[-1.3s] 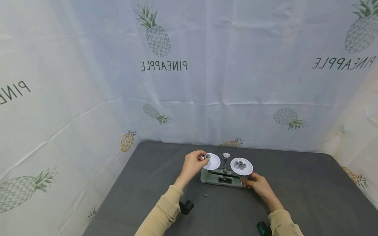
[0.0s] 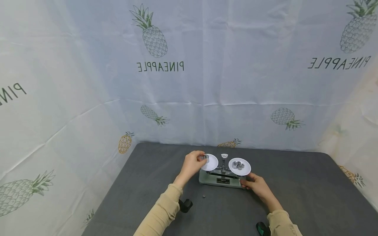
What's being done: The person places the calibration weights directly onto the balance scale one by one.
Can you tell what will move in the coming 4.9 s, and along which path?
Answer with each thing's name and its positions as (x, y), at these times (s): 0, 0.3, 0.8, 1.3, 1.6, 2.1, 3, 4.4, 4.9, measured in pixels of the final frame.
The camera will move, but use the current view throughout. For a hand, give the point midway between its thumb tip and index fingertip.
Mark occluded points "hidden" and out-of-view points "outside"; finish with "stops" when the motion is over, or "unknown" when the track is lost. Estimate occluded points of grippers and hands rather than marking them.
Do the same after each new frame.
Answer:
small silver calibration weight: (204, 196) (204, 196) (204, 196) (204, 196) (204, 196) (204, 196) hidden (206, 164) (207, 163)
left hand: (206, 159) (205, 159) (202, 169) (203, 186) (205, 195) (204, 199) (205, 199) (207, 166) (208, 165)

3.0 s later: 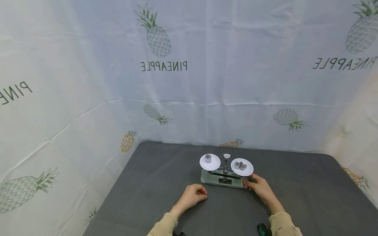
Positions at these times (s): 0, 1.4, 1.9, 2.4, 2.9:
left hand: (207, 199) (209, 166) stops

